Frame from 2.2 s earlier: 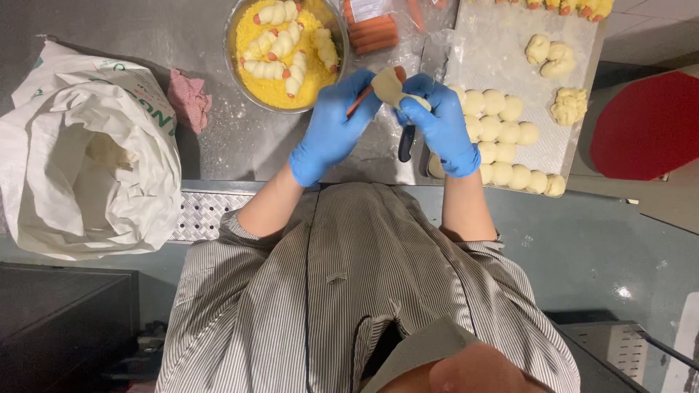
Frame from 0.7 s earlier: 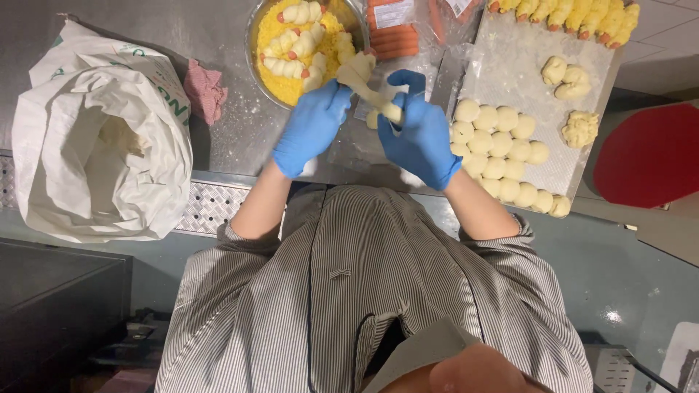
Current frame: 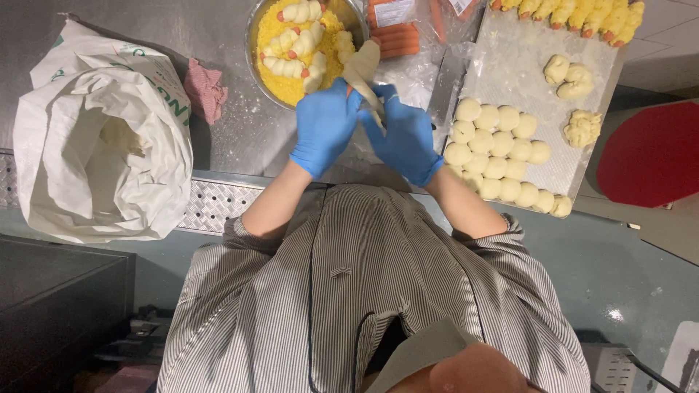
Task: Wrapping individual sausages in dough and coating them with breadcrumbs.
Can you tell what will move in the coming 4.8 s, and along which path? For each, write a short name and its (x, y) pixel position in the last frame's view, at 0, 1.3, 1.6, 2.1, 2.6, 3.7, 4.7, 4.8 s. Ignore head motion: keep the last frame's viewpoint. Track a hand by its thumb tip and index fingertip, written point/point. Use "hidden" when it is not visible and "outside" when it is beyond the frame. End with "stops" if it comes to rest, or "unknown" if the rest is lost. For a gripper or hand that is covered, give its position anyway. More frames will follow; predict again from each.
dough-wrapped sausage: (362, 68) (386, 114) (382, 119) (367, 99) (372, 96) (381, 111) (342, 113) (309, 92)
left hand: (361, 91)/(347, 100) (383, 100)/(374, 39) (386, 147)/(407, 123) (384, 105)/(388, 98) (394, 106)/(392, 52) (401, 121)/(384, 98) (355, 124)/(346, 107) (310, 102)/(314, 80)
right hand: (370, 115)/(378, 107) (394, 101)/(384, 93) (407, 109)/(407, 97) (397, 104)/(405, 95) (397, 99)/(401, 84) (391, 118)/(394, 112) (414, 107)/(389, 81) (440, 105)/(411, 73)

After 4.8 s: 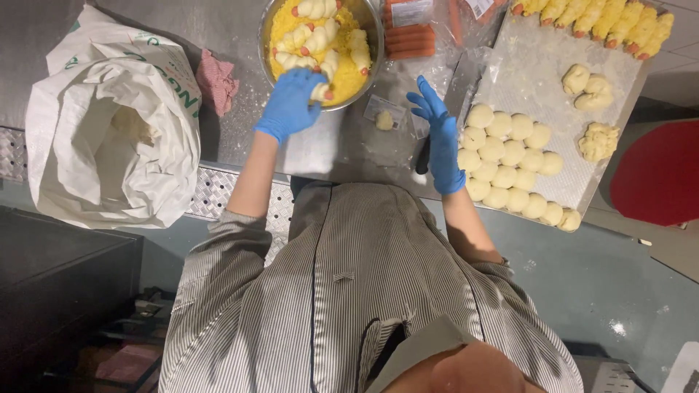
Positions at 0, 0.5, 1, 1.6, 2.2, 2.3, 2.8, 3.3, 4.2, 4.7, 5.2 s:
dough-wrapped sausage: (319, 91) (289, 73) (293, 82) stops
ball of dough: (552, 163) (552, 163) (552, 163) (607, 140) (380, 74) (336, 84) (228, 119) (123, 68) (40, 97) (93, 71) (86, 112)
left hand: (318, 103)/(323, 81) (331, 97)/(339, 74) (379, 99)/(390, 87) (326, 98)/(329, 85) (170, 143)/(169, 137) (174, 141)/(168, 130) (167, 124)/(142, 97) (118, 115)/(110, 105) (45, 141)/(53, 112) (140, 127)/(142, 122) (89, 126)/(90, 108)
right hand: (448, 116)/(421, 80) (488, 127)/(507, 100) (566, 136)/(571, 118) (613, 138)/(627, 133) (404, 77)/(380, 57) (343, 89)/(326, 68) (227, 139)/(220, 115) (130, 65)/(100, 37) (65, 108)/(32, 93) (108, 62)/(91, 52) (97, 111)/(71, 97)

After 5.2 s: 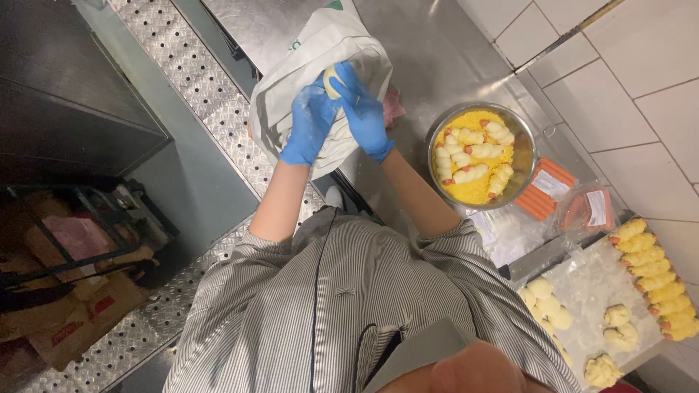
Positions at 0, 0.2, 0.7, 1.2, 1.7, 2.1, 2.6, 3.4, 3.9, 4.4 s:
ball of dough: (332, 82) (328, 82) (369, 113) (469, 168) (533, 247) (553, 262) (529, 214) (563, 266) (555, 265) (534, 275)
left hand: (317, 87)/(328, 78) (306, 91)/(325, 76) (364, 110)/(352, 73) (458, 156)/(460, 147) (528, 240)/(536, 229) (536, 239)/(544, 231) (528, 210)/(540, 206) (546, 249)/(557, 239) (593, 299)/(638, 274) (586, 238)/(573, 252)
right hand: (345, 90)/(341, 70) (346, 91)/(336, 69) (384, 102)/(386, 81) (492, 177)/(492, 162) (546, 263)/(553, 251) (582, 296)/(585, 284) (601, 298)/(621, 291) (564, 284)/(582, 273) (540, 270)/(532, 259) (508, 272)/(497, 265)

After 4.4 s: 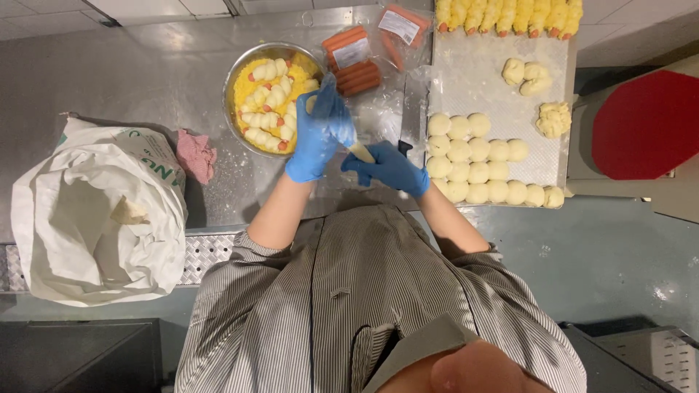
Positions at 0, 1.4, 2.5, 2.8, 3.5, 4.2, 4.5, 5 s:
ball of dough: (358, 150) (445, 114) (426, 96) (422, 115) (406, 129) (369, 127) (377, 152) (366, 165)
orange sausage: hidden (357, 85) (409, 66) (414, 101) (401, 123) (363, 120) (383, 178) (370, 162)
left hand: (332, 89)/(341, 108) (389, 90)/(389, 86) (408, 78)/(412, 47) (405, 119)/(414, 85) (395, 138)/(393, 123) (339, 119)/(353, 138) (387, 186)/(371, 185) (342, 175)/(362, 166)
right hand: (351, 166)/(346, 168) (440, 121)/(427, 117) (423, 103)/(427, 91) (427, 104)/(423, 102) (415, 132)/(422, 126) (384, 173)/(380, 187) (379, 123)/(366, 120) (372, 199)/(365, 203)

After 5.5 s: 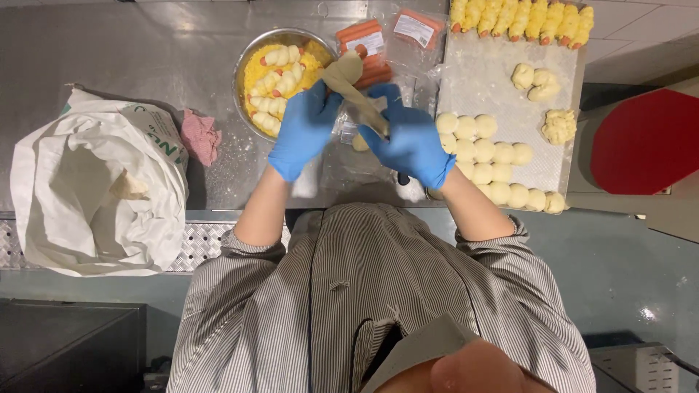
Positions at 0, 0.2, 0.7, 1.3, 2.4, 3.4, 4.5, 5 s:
ball of dough: (345, 76) (365, 102) (345, 96) (387, 122) (359, 127) (366, 117) (370, 130) (346, 115)
orange sausage: (344, 71) (362, 103) (345, 94) (390, 119) (362, 128) (367, 114) (372, 127) (347, 114)
left hand: (340, 95)/(336, 99) (344, 123)/(354, 118) (348, 124)/(340, 128) (361, 142)/(379, 129) (363, 148)/(376, 121) (385, 122)/(373, 97) (393, 141)/(385, 118) (390, 154)/(389, 130)
right hand: (365, 125)/(379, 95) (361, 160)/(346, 160) (361, 132)/(360, 114) (376, 145)/(388, 158) (386, 128)/(388, 115) (374, 122)/(379, 113) (373, 121)/(384, 121) (398, 126)/(372, 155)

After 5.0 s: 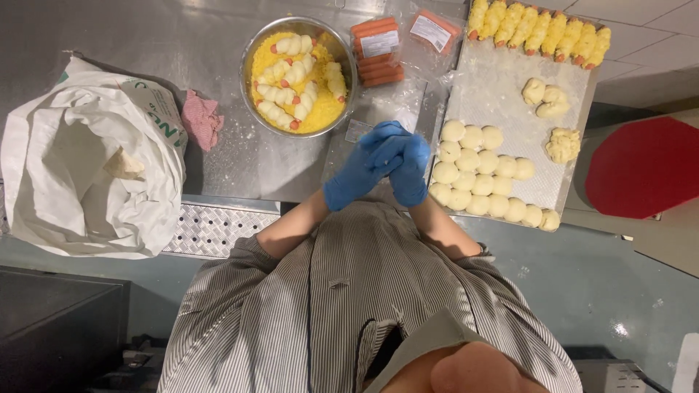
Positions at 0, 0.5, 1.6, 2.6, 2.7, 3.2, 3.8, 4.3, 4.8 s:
ball of dough: (356, 114) (340, 101) (322, 102) stops
orange sausage: (357, 113) (340, 101) (322, 102) stops
knotted lump of dough: (545, 97) (545, 97) (552, 89) (536, 163) stops
dough-wrapped sausage: (293, 45) (293, 45) (293, 45) (293, 45) (293, 45) (296, 33) (298, 58) (298, 78) (309, 83)
dough-wrapped sausage: (274, 73) (274, 73) (274, 73) (274, 73) (274, 73) (276, 57) (279, 89) (275, 92) (279, 88)
left hand: (400, 161)/(400, 136) (352, 117)/(336, 106) (364, 115)/(367, 90) (337, 111)/(338, 99) (317, 100)/(316, 85) (299, 61)/(290, 44) (279, 95)/(265, 76) (277, 92)/(261, 73) (279, 92)/(267, 70)
right hand: (412, 135)/(382, 161) (437, 104)/(433, 74) (548, 84)/(584, 74) (476, 119)/(512, 101) (437, 99)/(460, 76) (309, 44)/(300, 20) (291, 69)/(285, 34) (290, 76)/(289, 57) (302, 79)/(310, 68)

